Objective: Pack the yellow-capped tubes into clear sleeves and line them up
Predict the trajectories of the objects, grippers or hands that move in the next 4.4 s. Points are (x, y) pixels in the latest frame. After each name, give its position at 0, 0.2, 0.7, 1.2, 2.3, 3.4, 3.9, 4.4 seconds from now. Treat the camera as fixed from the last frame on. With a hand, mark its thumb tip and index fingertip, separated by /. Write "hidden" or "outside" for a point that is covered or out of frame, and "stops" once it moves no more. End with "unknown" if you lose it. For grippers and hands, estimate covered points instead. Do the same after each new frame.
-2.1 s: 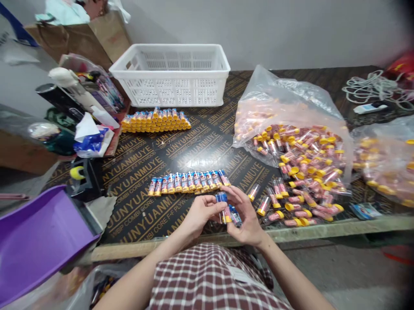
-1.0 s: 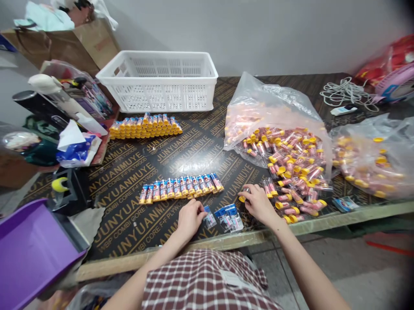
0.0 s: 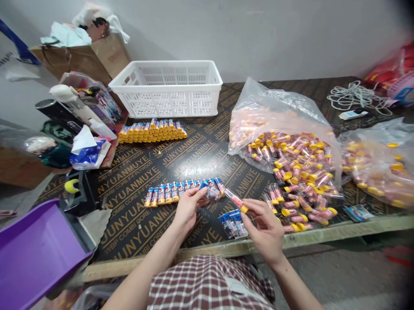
yellow-capped pink tube: (236, 201) (232, 203) (222, 211) (225, 221) (153, 194) hidden hidden hidden
clear sleeve with blue print: (211, 190) (208, 192) (213, 197) (222, 215) (153, 192) hidden hidden hidden
yellow-capped pink tube: hidden hidden hidden hidden hidden (258, 202) (243, 201) (231, 198)
clear sleeve with blue print: hidden hidden hidden hidden hidden (225, 226) (223, 225) (210, 191)
left hand: (209, 188)/(208, 192) (204, 186)/(203, 191) (220, 200)/(217, 195) (231, 213)/(230, 213) (161, 188)/(153, 186) (221, 219)/(219, 216) (219, 212)/(216, 212) (205, 187)/(204, 190)
right hand: (244, 216)/(243, 205) (241, 218)/(240, 207) (233, 220)/(229, 204) (232, 232)/(225, 201) (247, 205)/(259, 180) (259, 206)/(260, 193) (248, 207)/(245, 200) (240, 213)/(239, 202)

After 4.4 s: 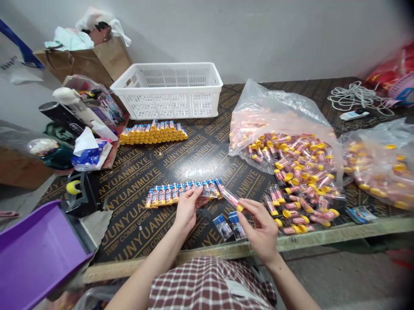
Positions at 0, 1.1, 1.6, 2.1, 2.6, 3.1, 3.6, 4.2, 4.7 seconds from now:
yellow-capped pink tube: (232, 200) (225, 219) (218, 202) (219, 187) hidden hidden hidden hidden hidden
clear sleeve with blue print: (210, 192) (224, 216) (217, 198) (218, 183) hidden hidden hidden hidden hidden
yellow-capped pink tube: hidden hidden hidden hidden (261, 211) (254, 209) (242, 202) (226, 208) (229, 220)
clear sleeve with blue print: hidden hidden hidden (223, 228) (224, 226) (223, 223) (217, 200) (214, 198) (226, 215)
left hand: (205, 188)/(205, 192) (229, 213)/(225, 214) (224, 196)/(216, 190) (224, 179)/(217, 173) (220, 218)/(212, 219) (218, 218)/(215, 222) (216, 198)/(212, 199) (210, 189)/(210, 195) (230, 210)/(228, 212)
right hand: (241, 214)/(239, 203) (232, 233)/(228, 199) (236, 212)/(246, 181) (253, 199)/(254, 190) (260, 204)/(258, 203) (257, 213)/(253, 208) (252, 214)/(248, 204) (239, 222)/(233, 209) (236, 229)/(234, 198)

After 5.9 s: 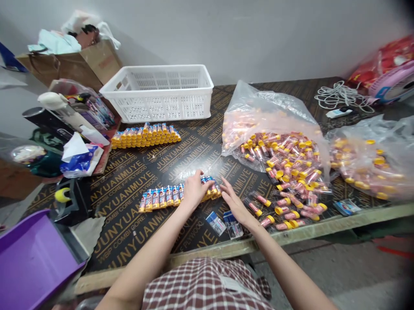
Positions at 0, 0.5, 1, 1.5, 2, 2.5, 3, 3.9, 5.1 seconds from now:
yellow-capped pink tube: hidden (253, 200) (250, 202) (246, 199) (228, 197) (216, 204) (222, 218) (202, 189) hidden
clear sleeve with blue print: (215, 224) (214, 220) (215, 224) (217, 225) (207, 193) (208, 197) (220, 213) (200, 186) hidden
yellow-capped pink tube: hidden hidden hidden hidden (261, 199) (261, 199) (261, 199) (261, 199) (240, 200)
clear sleeve with blue print: hidden hidden hidden hidden (214, 226) (214, 226) (214, 226) (214, 226) (210, 202)
left hand: (213, 180)/(204, 174) (210, 218)/(206, 220) (210, 219)/(209, 221) (208, 220)/(208, 223) (203, 188)/(202, 194) (203, 188)/(203, 193) (224, 211)/(223, 211) (211, 190)/(202, 182) (211, 208)/(207, 197)
right hand: (224, 192)/(222, 178) (250, 200)/(249, 192) (255, 205)/(249, 195) (250, 202)/(244, 198) (238, 209)/(236, 200) (228, 218)/(222, 208) (228, 227)/(226, 195) (231, 213)/(245, 182) (245, 205)/(243, 198)

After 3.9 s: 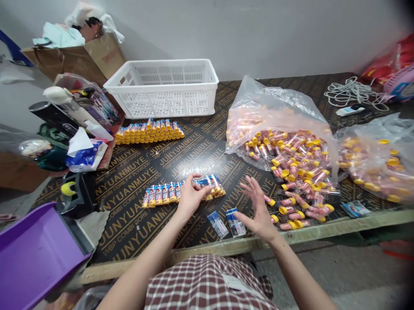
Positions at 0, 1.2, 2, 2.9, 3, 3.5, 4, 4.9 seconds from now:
yellow-capped pink tube: (267, 200) (245, 199) (220, 205) (226, 220) (225, 218) (192, 189) hidden hidden
clear sleeve with blue print: (218, 224) (214, 200) (207, 193) (224, 216) (224, 215) (192, 185) hidden hidden
yellow-capped pink tube: (269, 222) (269, 222) (269, 222) (269, 222) (269, 222) (269, 222) (269, 221) (245, 206)
left hand: (215, 188)/(205, 180) (214, 206)/(210, 195) (210, 189)/(210, 190) (230, 214)/(231, 215) (231, 214)/(231, 215) (200, 182)/(189, 172) (211, 218)/(207, 217) (214, 214)/(215, 215)
right hand: (235, 212)/(250, 181) (250, 205)/(247, 197) (234, 218)/(224, 204) (232, 232)/(228, 197) (231, 231)/(228, 197) (246, 211)/(247, 189) (273, 222)/(265, 214) (247, 208)/(244, 202)

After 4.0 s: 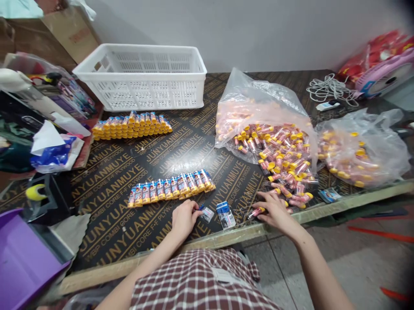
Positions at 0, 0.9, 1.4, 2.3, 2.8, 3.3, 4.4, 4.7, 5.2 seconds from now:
yellow-capped pink tube: (256, 212) (234, 199) (221, 194) (216, 214) (215, 214) (175, 187) hidden hidden hidden
clear sleeve with blue print: (206, 213) (208, 213) (197, 188) (213, 211) (213, 211) (173, 183) hidden hidden hidden
yellow-capped pink tube: hidden hidden hidden hidden hidden hidden (255, 191) (234, 191) (220, 204)
clear sleeve with blue print: hidden hidden (206, 214) (206, 214) (206, 214) (206, 214) (207, 212) (204, 195) (202, 195)
left hand: (202, 213)/(198, 213) (204, 209)/(206, 210) (193, 182)/(194, 187) (218, 207)/(216, 206) (218, 208)/(216, 208) (187, 182)/(177, 176) (205, 214)/(204, 207) (205, 193)/(203, 194) (198, 186)/(199, 191)
right hand: (260, 212)/(253, 206) (236, 202)/(233, 196) (231, 208)/(228, 197) (222, 225)/(218, 193) (221, 226)/(219, 192) (232, 210)/(244, 178) (254, 190)/(256, 186) (243, 190)/(241, 179) (217, 205)/(227, 179)

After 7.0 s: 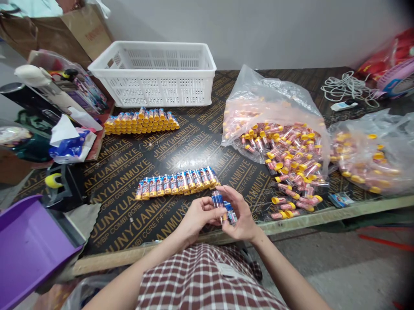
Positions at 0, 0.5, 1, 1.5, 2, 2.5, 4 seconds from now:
yellow-capped pink tube: (220, 208) (220, 208) (220, 208) (176, 182) hidden hidden hidden
clear sleeve with blue print: (219, 204) (218, 205) (218, 206) (175, 178) hidden hidden hidden
yellow-capped pink tube: hidden hidden hidden hidden (276, 200) (269, 192) (228, 187)
clear sleeve with blue print: hidden hidden hidden (229, 213) (229, 213) (229, 211) (203, 181)
left hand: (227, 211)/(224, 206) (223, 203)/(221, 205) (221, 202)/(218, 207) (187, 180)/(180, 176) (207, 195)/(205, 199) (223, 206)/(222, 208) (198, 174)/(198, 178)
right hand: (224, 221)/(224, 189) (226, 222)/(228, 188) (226, 222)/(228, 188) (231, 206)/(243, 176) (272, 200)/(267, 192) (268, 192)/(267, 184) (236, 201)/(236, 189)

